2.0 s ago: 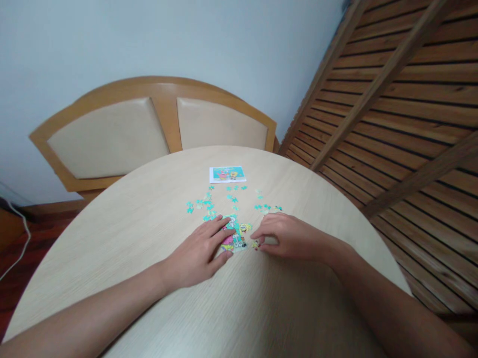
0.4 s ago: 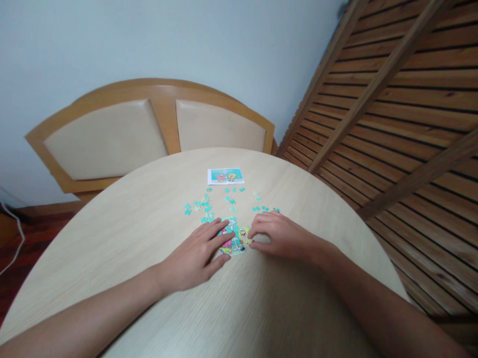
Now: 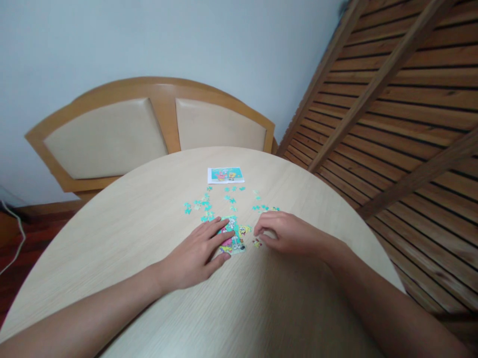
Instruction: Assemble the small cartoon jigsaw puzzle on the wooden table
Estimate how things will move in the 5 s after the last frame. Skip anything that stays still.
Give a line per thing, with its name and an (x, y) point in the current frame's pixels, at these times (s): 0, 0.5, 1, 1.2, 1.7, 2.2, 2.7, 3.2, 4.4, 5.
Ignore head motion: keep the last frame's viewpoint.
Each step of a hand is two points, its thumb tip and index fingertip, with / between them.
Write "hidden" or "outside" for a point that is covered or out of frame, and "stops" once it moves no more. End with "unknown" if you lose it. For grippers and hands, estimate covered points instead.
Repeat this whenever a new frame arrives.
yellow and brown puzzle piece: (257, 243) (255, 244) (254, 243) (251, 241) (247, 238) (246, 238) (249, 241) (259, 244) (256, 244) (246, 236)
right hand: (261, 235)/(256, 240) (259, 249)/(252, 243) (260, 247)/(254, 242) (256, 244)/(251, 239) (250, 242)/(247, 236) (247, 242)/(245, 235) (258, 245)/(249, 237) (260, 250)/(266, 247) (263, 246)/(257, 242) (251, 239)/(247, 234)

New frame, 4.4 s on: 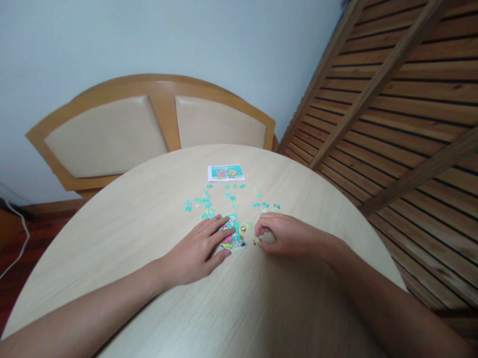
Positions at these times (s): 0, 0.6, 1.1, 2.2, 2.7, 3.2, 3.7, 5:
yellow and brown puzzle piece: (256, 241) (247, 233) stops
teal puzzle piece with dark spot: (277, 206) (277, 206) (277, 206) (277, 206) (277, 206) (277, 206) (277, 206) (287, 210)
right hand: (264, 243)/(257, 239) (251, 236)/(247, 231) (251, 237)/(252, 232) (247, 238)/(250, 235) (248, 237)/(243, 239) (249, 236)/(245, 238) (247, 238)/(244, 241) (291, 209)/(293, 214)

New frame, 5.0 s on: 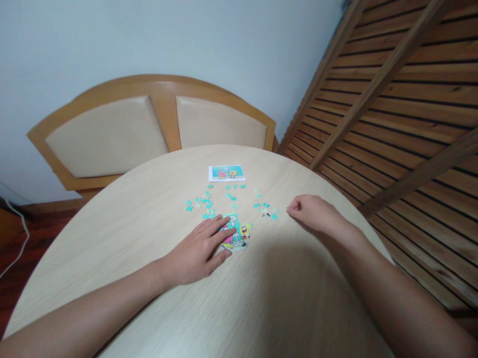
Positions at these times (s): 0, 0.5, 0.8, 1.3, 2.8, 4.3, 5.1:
teal puzzle piece with dark spot: (288, 211) (272, 227) (259, 240) (255, 236) (251, 234) hidden (252, 236)
left hand: (229, 252)/(237, 232) (228, 252)/(236, 232) (229, 253)/(236, 233) (228, 253)/(236, 232) (228, 252)/(236, 232) (237, 224)/(246, 213) (231, 248)/(241, 232)
right hand: (291, 210)/(293, 214) (261, 239)/(267, 243) (264, 241)/(260, 233) (260, 241)/(254, 233) (253, 237)/(250, 236) (251, 237)/(252, 235) (260, 223)/(250, 219)

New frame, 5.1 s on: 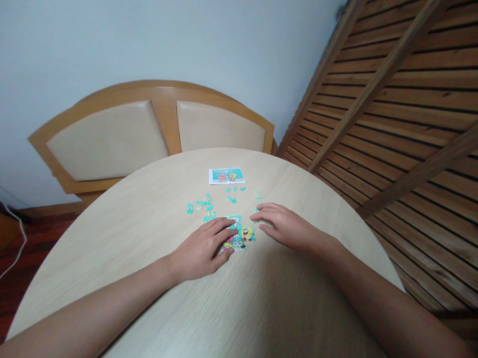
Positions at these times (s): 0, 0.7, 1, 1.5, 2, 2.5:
right hand: (260, 225)/(251, 221) (262, 235)/(255, 231) (267, 234)/(256, 233) (267, 240)/(264, 237) (262, 237)/(261, 234) (261, 238)/(259, 235)

